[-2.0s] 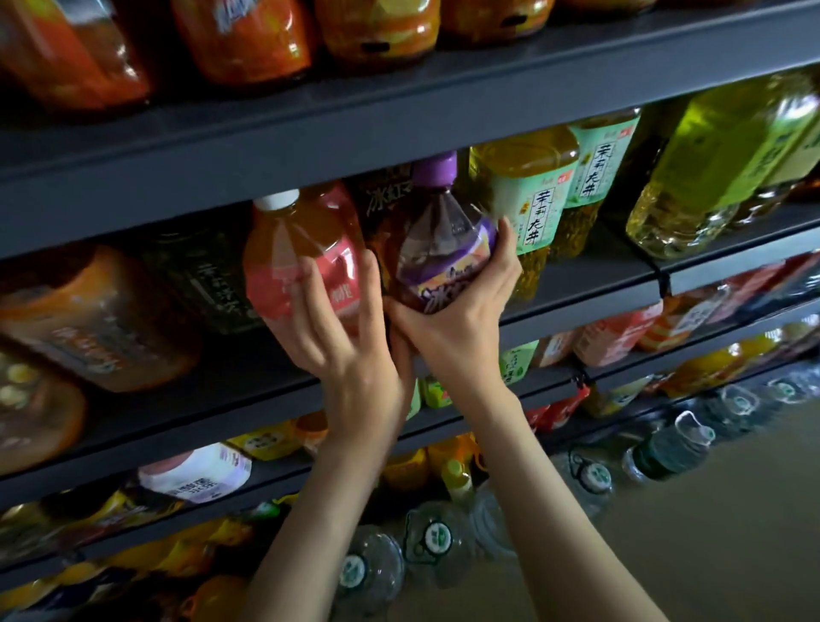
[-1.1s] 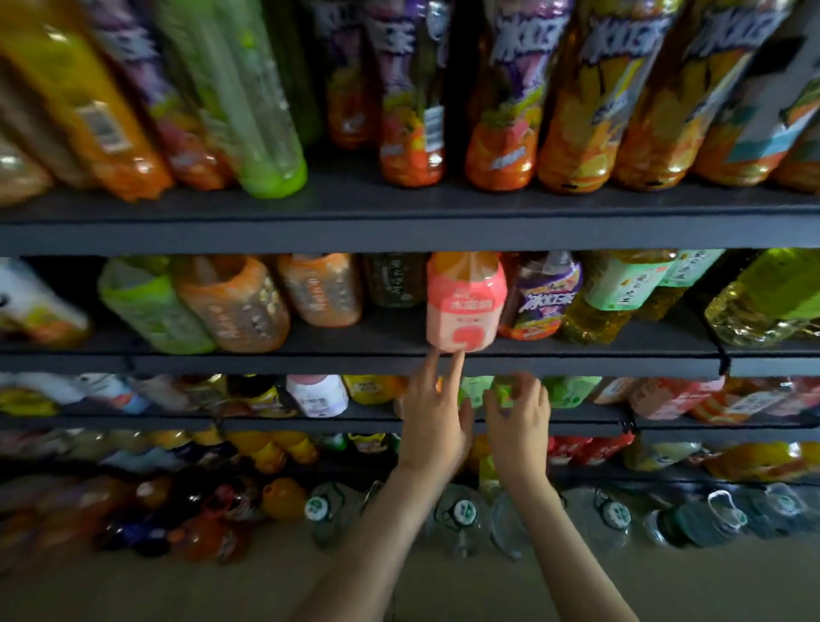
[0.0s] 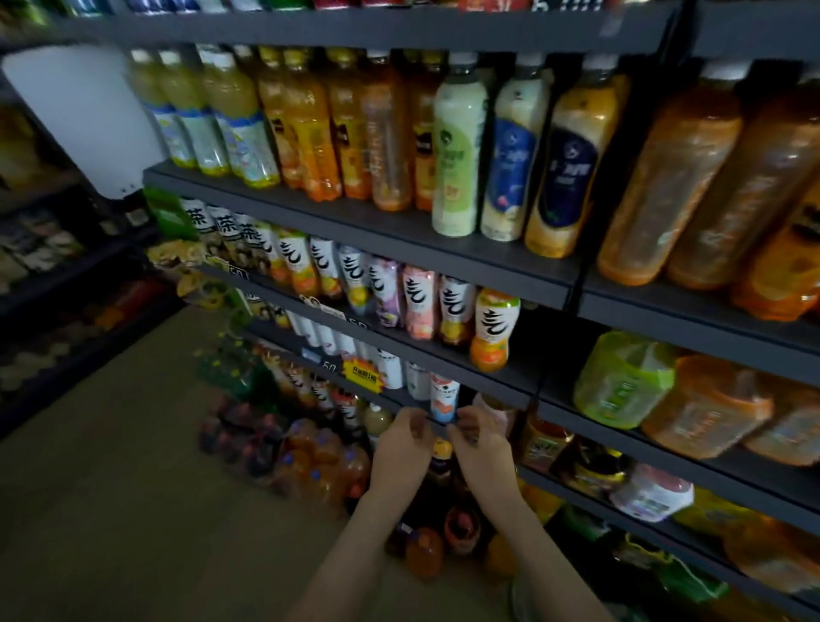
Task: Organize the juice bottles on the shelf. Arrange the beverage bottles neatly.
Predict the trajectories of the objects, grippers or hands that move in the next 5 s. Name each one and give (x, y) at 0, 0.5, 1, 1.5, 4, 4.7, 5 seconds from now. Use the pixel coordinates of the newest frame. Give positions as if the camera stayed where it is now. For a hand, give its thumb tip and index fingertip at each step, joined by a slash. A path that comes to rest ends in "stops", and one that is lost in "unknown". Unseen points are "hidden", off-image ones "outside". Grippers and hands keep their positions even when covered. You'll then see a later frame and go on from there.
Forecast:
gold-label energy drink bottle: (543, 442) (543, 442) (543, 442) (546, 436) (492, 427) stops
pale pink peach oolong tea bottle: (495, 413) (495, 413) (495, 413) (495, 413) (461, 445) (543, 432) (539, 440)
yellow-capped iced black tea bottle: (593, 467) (593, 467) (593, 467) (594, 465) (584, 481) (586, 481) (581, 486)
left hand: (425, 418)/(423, 412) (393, 403)/(394, 402) (484, 440)/(483, 424) (551, 461)/(523, 428) (480, 460)/(444, 433) (564, 457)/(519, 423) (556, 455)/(511, 418)
right hand: (451, 426)/(458, 409) (422, 418)/(428, 409) (510, 452)/(547, 461) (560, 461)/(612, 475) (515, 446)/(542, 437) (566, 462)/(631, 477) (575, 445)/(629, 447)

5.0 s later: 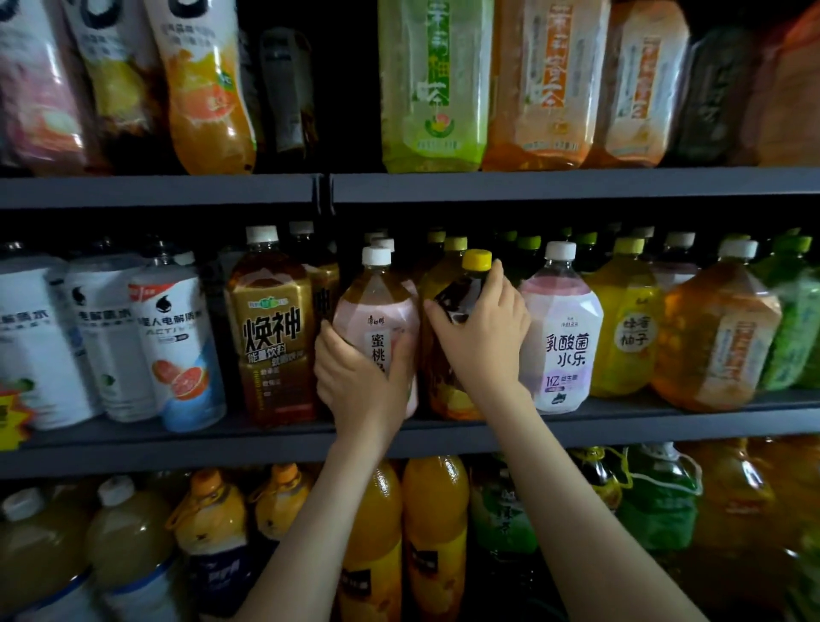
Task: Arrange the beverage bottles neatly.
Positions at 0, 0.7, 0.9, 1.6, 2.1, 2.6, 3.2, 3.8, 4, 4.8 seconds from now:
yellow-capped iced black tea bottle: (464, 336) (593, 443) outside outside outside stops
yellow honey pomelo drink bottle: (624, 321) (624, 321) (624, 321) (624, 321) (624, 321) (623, 318) (649, 331) (526, 357) (478, 352) (471, 332)
left hand: (408, 332)/(318, 321) (633, 456)/(566, 368) outside/(767, 544) outside outside (578, 323)/(542, 274) (568, 326)/(546, 261) (423, 341)/(405, 285) (401, 343)/(383, 278) (558, 390)/(531, 336)
right hand: (428, 296)/(496, 260) (594, 335)/(612, 374) (789, 503)/(809, 519) outside outside (635, 323)/(669, 288) (658, 262)/(660, 268) (518, 250)/(536, 283) (469, 259)/(484, 285) (564, 332)/(619, 283)

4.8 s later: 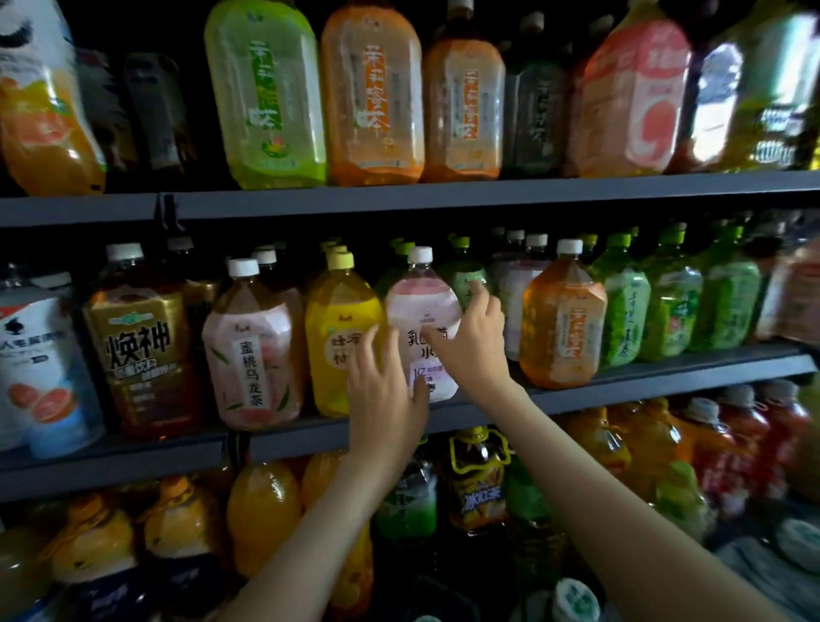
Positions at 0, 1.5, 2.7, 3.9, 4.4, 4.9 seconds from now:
white and lilac yogurt drink bottle: (423, 327) (477, 385) outside outside stops
left hand: (419, 380)/(392, 333) (507, 407)/(493, 329) outside (670, 294)/(636, 299) (699, 275)/(653, 274) (804, 242)/(746, 252)
right hand: (425, 328)/(471, 281) (458, 310)/(480, 303) outside (748, 336)/(756, 340) (724, 297)/(736, 292) outside

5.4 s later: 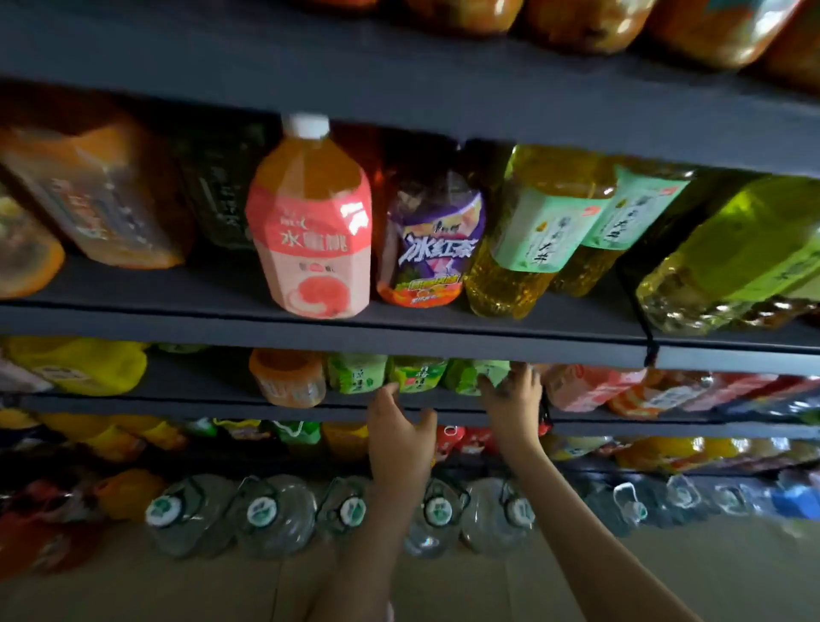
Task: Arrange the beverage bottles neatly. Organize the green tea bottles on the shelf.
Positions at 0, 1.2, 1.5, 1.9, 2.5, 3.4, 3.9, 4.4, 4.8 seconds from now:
green grape green tea bottle: (477, 376) (453, 413) (367, 421) (364, 421) (359, 433) (338, 476) (301, 482) (337, 473) (336, 467)
green plum green tea bottle: (418, 373) (418, 373) (419, 352) (419, 347) (428, 361) (404, 418) (397, 399) (429, 347) (433, 340)
left hand: (429, 399)/(398, 378) (472, 432)/(443, 397) (388, 436)/(364, 405) (375, 433)/(360, 405) (371, 446)/(354, 410) (356, 497)/(330, 447) (308, 492)/(295, 458) (345, 481)/(332, 445) (344, 475)/(329, 439)
right hand: (480, 378)/(512, 351) (469, 404)/(459, 387) (423, 366)/(448, 330) (389, 355)/(435, 315) (426, 356)/(449, 324) (392, 412)/(393, 413) (400, 407)/(404, 388) (430, 337)/(434, 340) (424, 381)/(455, 350)

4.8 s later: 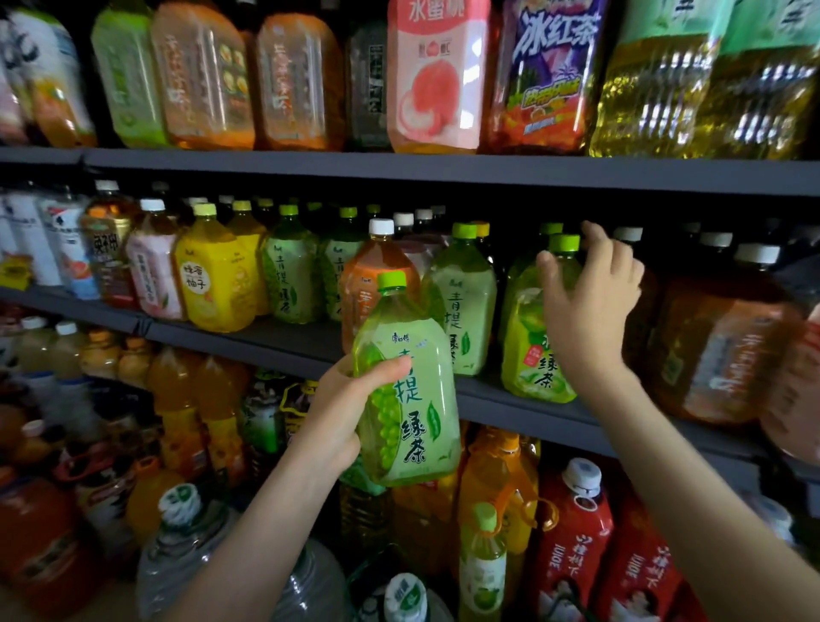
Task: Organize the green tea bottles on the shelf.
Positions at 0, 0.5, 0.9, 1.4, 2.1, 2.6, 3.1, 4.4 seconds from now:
green grape green tea bottle: (405, 382) (237, 314) (273, 288) (274, 278) (256, 280) stops
green grape green tea bottle: (460, 301) (460, 301) (460, 301) (460, 301) (460, 301) (460, 307) (374, 321) (318, 280)
left hand: (414, 368)/(405, 350) (242, 308)/(243, 286) (275, 283)/(266, 269) (269, 279)/(243, 270) (358, 285)/(328, 240) (407, 314)/(365, 251) (343, 308)/(329, 277) (334, 320)/(279, 281)
right hand: (541, 254)/(584, 227) (220, 354)/(281, 289) (263, 316)/(313, 273) (280, 315)/(312, 273) (424, 304)/(470, 277) (451, 234)/(474, 247) (373, 224)/(379, 258) (357, 325)/(404, 264)

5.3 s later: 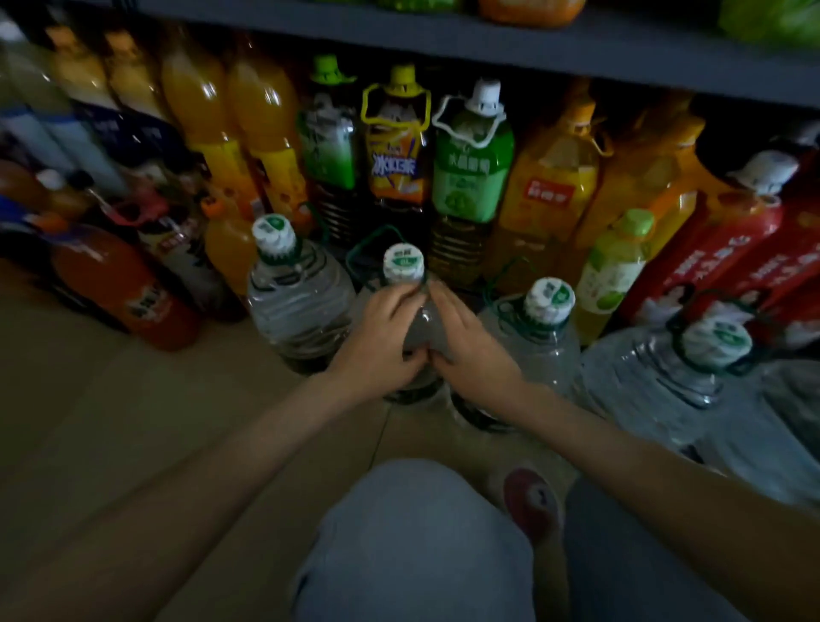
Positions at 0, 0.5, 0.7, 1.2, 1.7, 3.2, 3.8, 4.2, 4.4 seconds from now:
yellow-capped iced black tea bottle: hidden (439, 472) (439, 472) (428, 464) (415, 426) outside outside outside outside
left hand: (428, 341)/(423, 291) (435, 471)/(430, 438) (420, 464)/(419, 448) (411, 464)/(420, 425) (421, 444)/(411, 398) outside outside outside outside
right hand: (429, 346)/(430, 278) (431, 506)/(418, 435) (429, 503)/(423, 450) (425, 471)/(415, 445) (415, 436)/(411, 401) outside outside outside outside

